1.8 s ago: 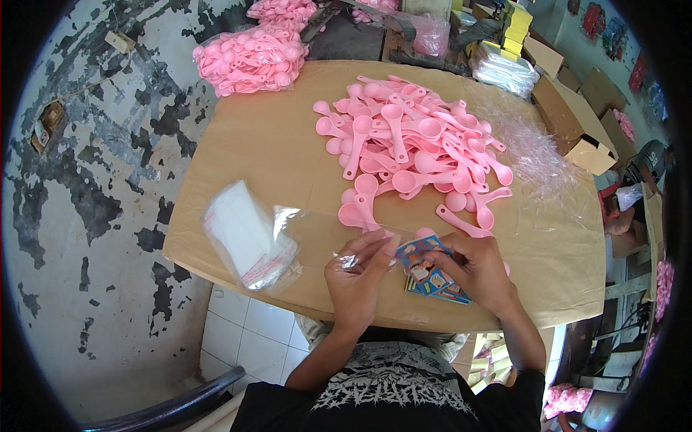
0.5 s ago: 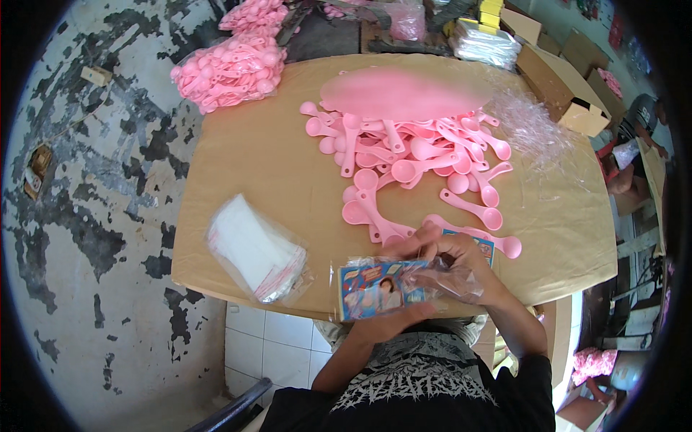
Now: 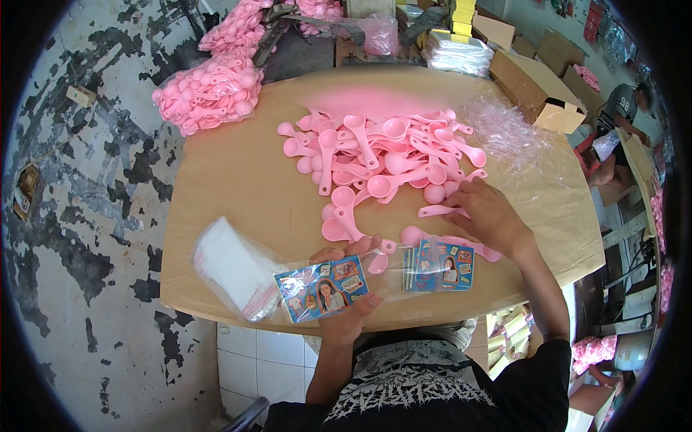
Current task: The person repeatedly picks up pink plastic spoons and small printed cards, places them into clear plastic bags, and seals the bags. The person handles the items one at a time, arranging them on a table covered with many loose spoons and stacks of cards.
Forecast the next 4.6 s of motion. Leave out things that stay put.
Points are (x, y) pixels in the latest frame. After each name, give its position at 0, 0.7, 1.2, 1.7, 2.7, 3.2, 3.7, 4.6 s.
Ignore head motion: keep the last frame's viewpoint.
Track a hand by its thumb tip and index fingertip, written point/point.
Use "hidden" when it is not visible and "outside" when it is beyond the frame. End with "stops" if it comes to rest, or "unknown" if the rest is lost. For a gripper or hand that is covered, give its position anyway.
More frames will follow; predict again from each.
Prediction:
clear plastic bag: (341, 283) (361, 264) (423, 219) (376, 280) (387, 293) (360, 269) (390, 273) (398, 295)
blue printed card with yellow back: (322, 288) (334, 270) (406, 219) (387, 302) (384, 313) (366, 295) (391, 294) (397, 301)
pink plastic spoon: (448, 211) (401, 267) (420, 234) (381, 275) (393, 287) (369, 264) (401, 258) (403, 268)
left hand: (381, 301)/(334, 246) (351, 274)/(335, 231) (330, 309)/(311, 225) (386, 280)/(392, 251) (375, 272)/(384, 243) (330, 244)/(346, 228) (367, 235)/(381, 215) (360, 282)/(389, 269)
right hand: (454, 214)/(452, 205) (413, 276)/(407, 252) (461, 210)/(486, 203) (387, 234)/(377, 216) (403, 244)/(407, 229) (545, 149)/(540, 133) (402, 267)/(393, 248) (436, 268)/(418, 268)

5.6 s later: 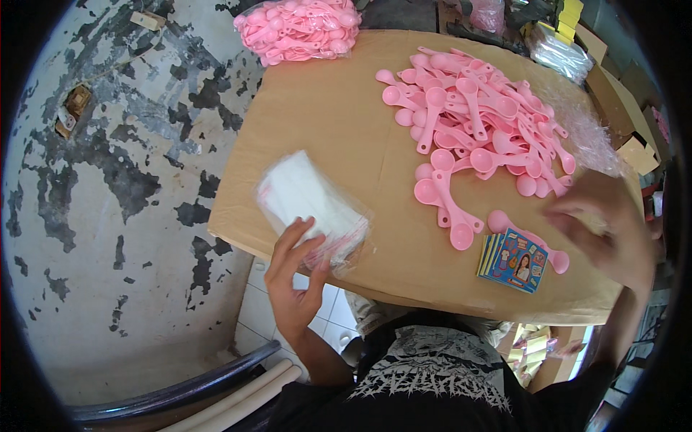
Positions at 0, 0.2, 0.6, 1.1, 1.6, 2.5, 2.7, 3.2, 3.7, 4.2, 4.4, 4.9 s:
clear plastic bag: hidden hidden (335, 197) (396, 251) (407, 219) (413, 230) (442, 255) (436, 253) (411, 238) (418, 236) (443, 242) (480, 257)
blue printed card with yellow back: (519, 261) (519, 261) (519, 261) (519, 261) (530, 229) (476, 233) (467, 258) (411, 252) (389, 239) (394, 241) (406, 247) (431, 262)
pink plastic spoon: (500, 161) (500, 161) (500, 161) (500, 161) (500, 161) (500, 161) (500, 161) (500, 161) (497, 168) (512, 222) (460, 249) (483, 261)
left hand: (330, 263)/(326, 240) (334, 253)/(325, 232) (343, 250)/(336, 231) (438, 239)/(457, 219) (454, 230)/(450, 211) (490, 243)/(485, 214) (495, 255)/(486, 200) (461, 290)/(451, 237) (437, 250)/(418, 200) (443, 256)/(416, 197) (450, 259)/(430, 194) (493, 269)/(474, 204)
right hand: (547, 241)/(545, 215) (378, 209)/(387, 192) (365, 187)/(371, 185) (504, 267)/(501, 238) (533, 232)/(536, 221) (496, 253)/(487, 239) (489, 259)/(484, 243) (495, 238)/(494, 229) (516, 187)/(512, 167) (535, 222)/(527, 214) (495, 253)/(491, 233) (500, 223)/(500, 206)

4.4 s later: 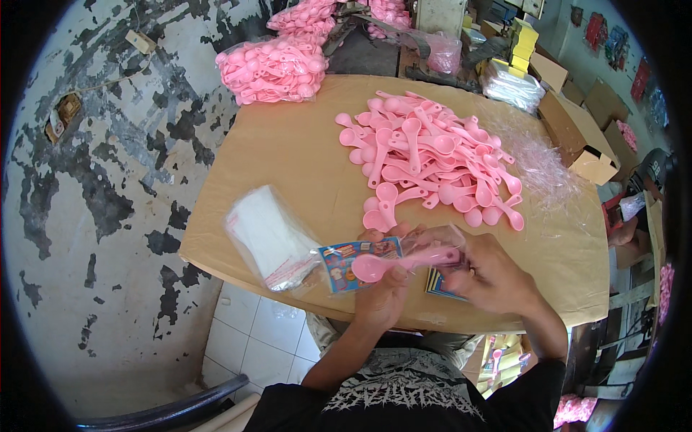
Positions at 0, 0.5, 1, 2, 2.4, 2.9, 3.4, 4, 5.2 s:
clear plastic bag: (389, 259) (422, 271) (401, 266) (392, 270) (379, 261) (395, 249) (401, 270) (401, 278) hidden
blue printed card with yellow back: (357, 265) (379, 277) (402, 289) (399, 288) (385, 281) (396, 270) (403, 281) (401, 287) hidden
pink plastic spoon: (402, 262) (423, 272) (402, 260) (387, 258) (369, 253) (385, 240) (401, 246) (405, 253) hidden
left hand: (396, 273)/(379, 220) (440, 284)/(419, 228) (378, 246)/(382, 224) (377, 234)/(388, 217) (360, 239)/(367, 226) (369, 233)/(382, 220) (377, 243)/(386, 230) (373, 258)/(387, 255) (295, 265)/(289, 251)
right hand: (436, 265)/(432, 250) (432, 236)/(432, 222) (412, 232)/(408, 208) (539, 208)/(548, 210) (568, 180)/(563, 157) (404, 244)/(393, 226) (419, 245)/(406, 234) (439, 255)/(426, 260) (314, 237)/(332, 223)

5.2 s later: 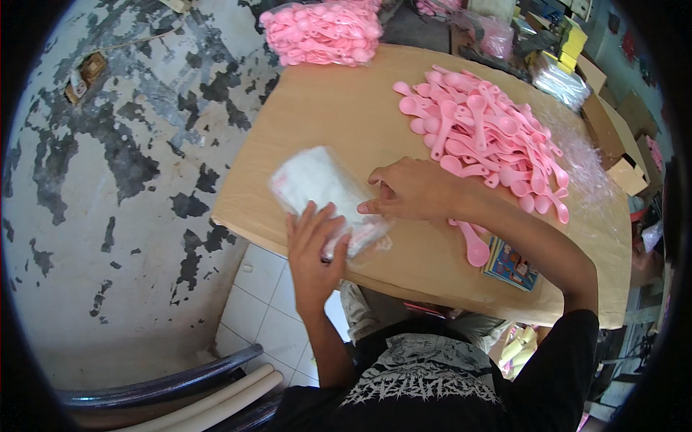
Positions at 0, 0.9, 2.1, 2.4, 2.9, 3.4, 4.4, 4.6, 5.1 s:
clear plastic bag: hidden (425, 211) (445, 235) (442, 242) (455, 242) (495, 235) (490, 262) (485, 260) (487, 251)
blue printed card with yellow back: (515, 266) (515, 266) (520, 246) (518, 247) (515, 253) (514, 252) (473, 266) (467, 265) (470, 248)
pink plastic spoon: hidden hidden hidden hidden hidden hidden (549, 254) (557, 248) (581, 266)
left hand: (346, 236)/(341, 220) (450, 224)/(463, 206) (494, 232)/(485, 214) (494, 236)/(484, 218) (506, 253)/(504, 236) (530, 263)/(513, 216) (506, 289)/(494, 236) (503, 287)/(492, 232) (493, 266)/(488, 213)
right hand: (372, 206)/(389, 193) (507, 250)/(507, 231) (528, 244)/(524, 243) (527, 249)/(523, 245) (518, 270)/(511, 259) (521, 268)/(513, 248) (543, 264)/(539, 244) (560, 255)/(559, 243) (576, 270)/(567, 257)

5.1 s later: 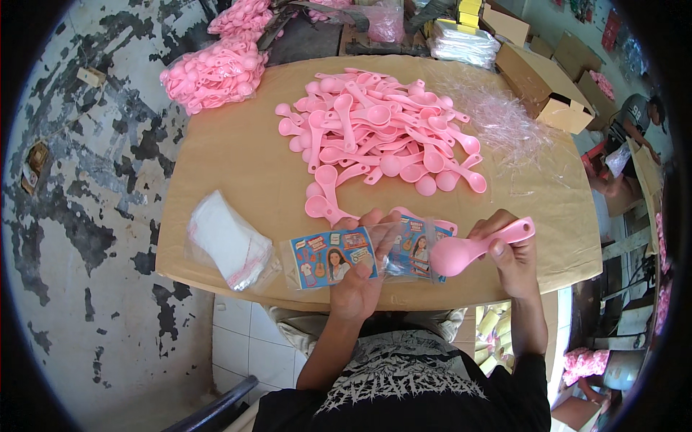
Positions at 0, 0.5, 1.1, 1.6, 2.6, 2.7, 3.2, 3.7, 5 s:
clear plastic bag: (357, 255) (369, 250) (365, 249) (348, 251) (346, 257) (347, 254) (361, 260) (319, 238) (385, 238)
blue printed card with yellow back: (333, 257) (348, 251) (343, 251) (328, 255) (347, 281) (346, 279) (358, 281) (322, 261) (386, 250)
pink plastic spoon: (480, 245) (457, 241) (446, 237) (382, 247) (344, 252) (340, 245) (361, 257) (315, 240) (385, 216)
left hand: (366, 269)/(351, 217) (385, 250)/(367, 210) (385, 251)/(360, 211) (369, 255)/(346, 207) (328, 237)/(339, 209) (318, 229)/(330, 205) (342, 243)/(346, 223) (277, 217)/(304, 205) (363, 219)/(374, 206)
right hand: (485, 247)/(472, 235) (451, 259)/(459, 235) (456, 248)/(461, 220) (413, 240)/(415, 235) (353, 215)/(343, 198) (354, 204)/(345, 188) (365, 226)/(362, 214) (527, 152)/(526, 141) (409, 213)/(392, 203)

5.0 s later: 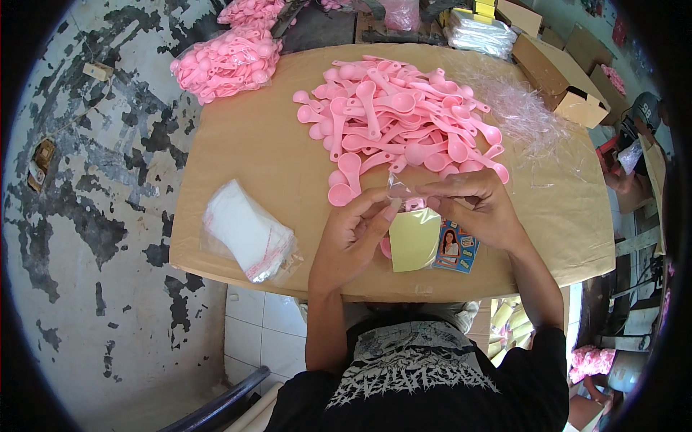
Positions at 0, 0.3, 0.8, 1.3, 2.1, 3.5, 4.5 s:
clear plastic bag: (413, 227) (414, 234) (411, 236) (409, 238) (539, 285) hidden hidden
blue printed card with yellow back: (414, 240) (411, 240) (407, 242) (406, 244) (535, 292) hidden hidden
clear plastic bag: hidden hidden hidden hidden hidden (286, 231) (326, 246)
left hand: (392, 208)/(403, 194) (390, 214)/(403, 204) (392, 213)/(412, 205) (389, 211)/(399, 214) (310, 272)/(303, 244) (269, 245)/(234, 232) (322, 243)/(333, 222)
right hand: (437, 202)/(421, 191) (456, 215)/(436, 211) (458, 231)/(433, 227) (460, 230)/(433, 224) (549, 275)/(543, 239) (323, 216)/(325, 227) (405, 241)/(402, 221)

